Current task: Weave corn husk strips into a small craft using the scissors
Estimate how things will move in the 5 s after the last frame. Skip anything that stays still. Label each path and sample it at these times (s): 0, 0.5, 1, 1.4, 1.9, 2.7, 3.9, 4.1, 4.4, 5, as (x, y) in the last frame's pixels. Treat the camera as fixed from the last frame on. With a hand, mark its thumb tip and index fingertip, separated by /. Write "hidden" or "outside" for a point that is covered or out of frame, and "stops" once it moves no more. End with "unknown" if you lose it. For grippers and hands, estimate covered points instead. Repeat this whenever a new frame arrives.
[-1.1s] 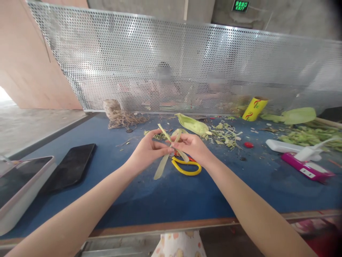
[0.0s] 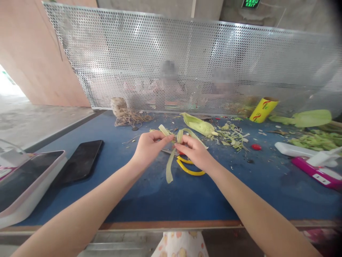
left hand: (175, 137)/(171, 144) (180, 147)/(180, 142) (179, 145)/(180, 143) (178, 143)/(176, 143) (175, 139)/(173, 142) (175, 141)/(173, 138) (175, 144)/(174, 143) (178, 150)/(177, 147) (179, 154)/(179, 154) (179, 149)/(179, 152)
right hand: (175, 146)/(180, 151) (178, 142)/(175, 143) (177, 150)/(178, 145) (176, 150)/(181, 158) (176, 150)/(181, 158) (172, 155)/(170, 157) (181, 146)/(175, 147) (180, 148)/(178, 151) (180, 148)/(179, 147) (186, 139)/(183, 138)

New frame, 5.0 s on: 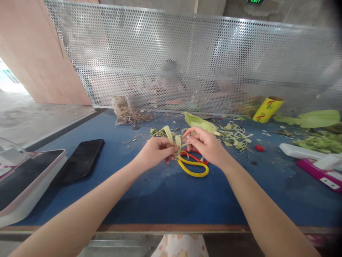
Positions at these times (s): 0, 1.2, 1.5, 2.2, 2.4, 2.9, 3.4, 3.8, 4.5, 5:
pale green woven corn husk strips: (176, 146) (178, 150) (178, 153) (178, 151) (177, 151) (176, 152) (176, 156) (173, 150) (174, 141) (177, 139)
left hand: (181, 150)/(180, 153) (184, 153)/(178, 161) (182, 151)/(178, 158) (179, 150)/(180, 153) (177, 149)/(180, 153) (176, 149)/(176, 155) (176, 152)/(178, 160) (178, 154)/(180, 161) (181, 150)/(181, 149) (178, 142)/(176, 146)
right hand: (187, 139)/(185, 138) (180, 151)/(172, 146) (183, 153)/(176, 155) (185, 151)/(176, 149) (187, 153)/(177, 150) (184, 155)/(177, 155) (185, 160)/(175, 160) (181, 160)/(171, 161) (190, 144)/(195, 111) (177, 149)/(179, 157)

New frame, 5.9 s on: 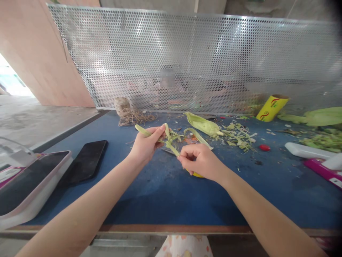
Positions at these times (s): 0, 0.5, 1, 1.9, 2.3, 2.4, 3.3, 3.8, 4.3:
pale green woven corn husk strips: (169, 142) (174, 145) (177, 146) (180, 148) (180, 143) (178, 143) (176, 137) (177, 141) (181, 140)
left hand: (168, 125)/(167, 135) (172, 127)/(170, 140) (176, 130)/(175, 142) (189, 159)/(184, 139) (183, 145)/(181, 146) (181, 145)/(181, 147) (178, 136)/(180, 141) (175, 133)/(173, 141) (176, 137)/(167, 149)
right hand: (179, 161)/(189, 168) (177, 152)/(183, 150) (183, 137)/(184, 145) (187, 136)/(190, 131) (188, 142)/(195, 128) (189, 142)/(195, 129) (181, 142)/(180, 134) (177, 149)/(173, 143) (184, 138)/(186, 140)

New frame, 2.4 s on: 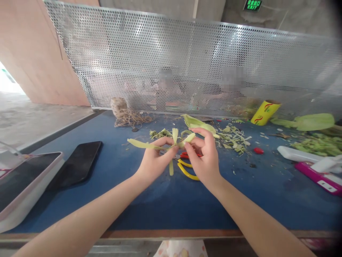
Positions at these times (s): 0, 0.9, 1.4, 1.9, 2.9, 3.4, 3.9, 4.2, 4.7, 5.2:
pale green woven corn husk strips: (176, 146) (174, 140) (174, 144) (179, 143) (175, 150) (175, 142) (172, 141) (172, 141) (171, 141) (178, 144)
left hand: (179, 148)/(178, 150) (176, 139)/(178, 144) (172, 136)/(170, 144) (173, 140)/(165, 152) (173, 139)/(164, 151) (179, 145)/(173, 149) (177, 142)/(176, 146) (177, 141)/(174, 148) (174, 138)/(177, 146) (180, 144)/(173, 141)
right hand: (186, 145)/(193, 133) (178, 146)/(178, 137) (174, 152)/(170, 146) (181, 141)/(183, 143) (174, 151)/(172, 160) (177, 148)/(174, 143) (179, 151)/(175, 154) (184, 147)/(182, 150) (182, 148)/(177, 146) (175, 151)/(174, 145)

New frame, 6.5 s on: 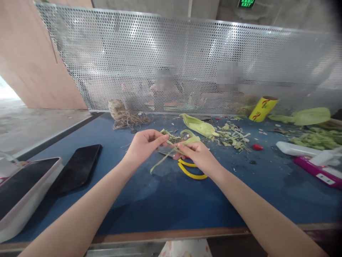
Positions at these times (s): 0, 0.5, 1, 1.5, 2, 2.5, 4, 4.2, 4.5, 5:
pale green woven corn husk strips: (175, 146) (175, 145) (177, 145) (179, 141) (178, 140) (177, 143) (176, 143) (178, 143) (176, 143) (168, 141)
left hand: (171, 138)/(168, 142) (179, 149)/(179, 150) (178, 149)/(177, 152) (178, 146)/(174, 141) (179, 149)/(173, 139) (179, 150)/(179, 152) (175, 140)/(174, 143) (177, 143)/(180, 140) (179, 147)/(181, 138) (173, 138)/(171, 144)
right hand: (177, 147)/(173, 155) (179, 142)/(168, 142) (182, 141)/(179, 155) (181, 142)/(176, 144) (183, 144)/(179, 133) (182, 147)/(182, 132) (180, 141)/(178, 148) (183, 140)/(178, 141) (178, 143)/(179, 144) (178, 156)/(173, 147)

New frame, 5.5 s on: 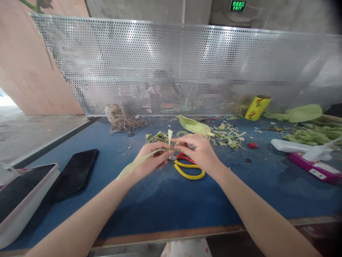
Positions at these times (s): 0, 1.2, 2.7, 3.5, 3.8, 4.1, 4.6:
pale green woven corn husk strips: (169, 148) (170, 157) (167, 165) (177, 171) (178, 181) (177, 181) (180, 173)
left hand: (174, 152)/(174, 153) (178, 162)/(169, 171) (182, 177)/(171, 183) (186, 173)/(184, 186) (187, 177)/(181, 185) (185, 179)/(182, 183) (186, 167)/(177, 177)
right hand: (176, 147)/(171, 142) (174, 158)/(177, 156) (173, 165)/(170, 166) (177, 162)/(166, 151) (171, 171)/(170, 173) (178, 171)/(165, 175) (182, 158)/(166, 160)

